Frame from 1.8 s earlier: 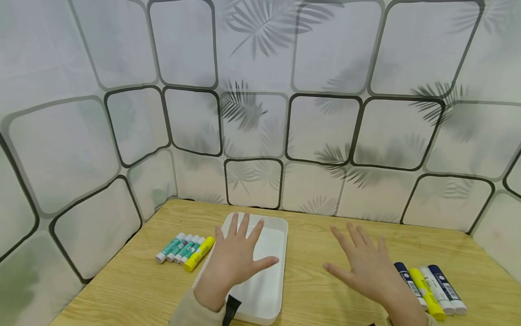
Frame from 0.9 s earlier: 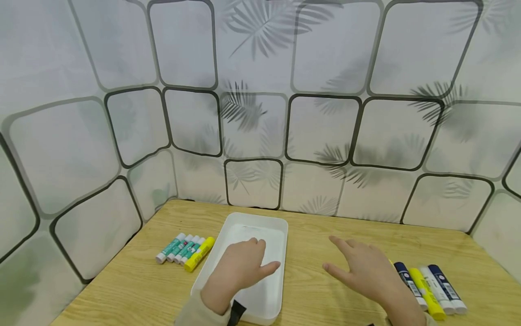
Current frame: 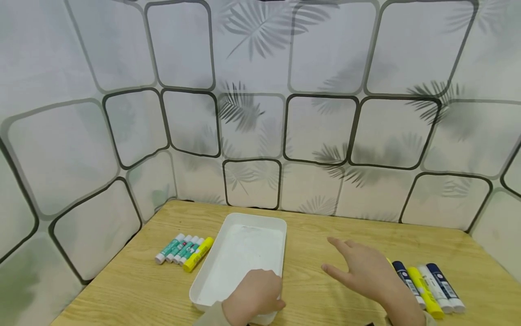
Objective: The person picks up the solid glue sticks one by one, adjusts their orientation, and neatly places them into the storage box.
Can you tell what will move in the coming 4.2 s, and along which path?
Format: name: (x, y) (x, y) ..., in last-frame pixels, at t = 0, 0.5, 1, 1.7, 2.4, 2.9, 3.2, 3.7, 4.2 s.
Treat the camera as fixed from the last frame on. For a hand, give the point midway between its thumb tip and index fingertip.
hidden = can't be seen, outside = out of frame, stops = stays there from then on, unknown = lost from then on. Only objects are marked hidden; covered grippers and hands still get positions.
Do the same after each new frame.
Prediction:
white rectangular storage tray: (243, 265) (246, 266) (266, 260) (282, 259) (283, 260) (284, 260) (286, 261) (294, 269) (301, 275)
left hand: (277, 302) (279, 309) (280, 316) (272, 308) (248, 294) (247, 293) (246, 293) (254, 301) (258, 306)
right hand: (323, 252) (324, 252) (321, 253) (326, 265) (325, 284) (327, 289) (327, 293) (337, 305) (347, 316)

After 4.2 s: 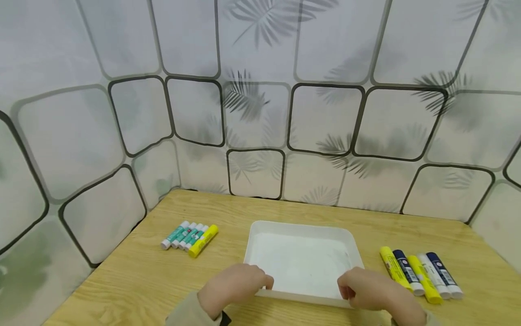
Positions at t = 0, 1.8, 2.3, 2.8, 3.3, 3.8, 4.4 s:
left hand: (262, 291) (269, 301) stops
right hand: (348, 301) (391, 258) (396, 265) unknown

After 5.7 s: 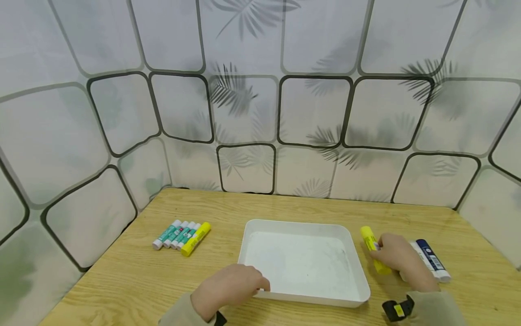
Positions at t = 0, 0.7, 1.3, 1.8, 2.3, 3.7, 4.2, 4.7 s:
yellow glue stick: (375, 250) (370, 245) (356, 246) (347, 249) (340, 256) (335, 266) stops
right hand: (375, 252) (370, 247) (357, 248) (346, 251) (339, 260) (334, 269) (333, 261) (335, 260)

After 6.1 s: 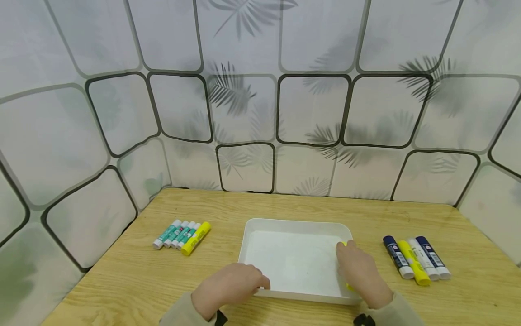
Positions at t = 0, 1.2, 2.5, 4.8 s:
right hand: (341, 259) (341, 259) (345, 248) (390, 254)

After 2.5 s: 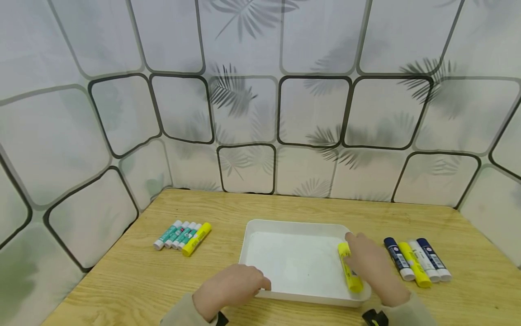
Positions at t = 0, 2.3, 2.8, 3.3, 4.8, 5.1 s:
navy blue glue stick: (399, 259) (393, 258) (391, 258) hidden (380, 246) (373, 242)
right hand: (345, 250) (390, 255) (388, 258) unknown

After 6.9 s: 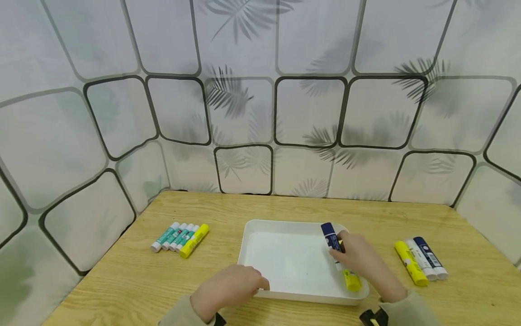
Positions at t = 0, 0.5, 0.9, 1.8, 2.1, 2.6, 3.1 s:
navy blue glue stick: (334, 245) (331, 251) (329, 256) (326, 259) (327, 261) (326, 263) (327, 266)
right hand: (333, 246) (330, 251) (328, 256) (325, 260) (325, 262) (325, 265) (325, 268)

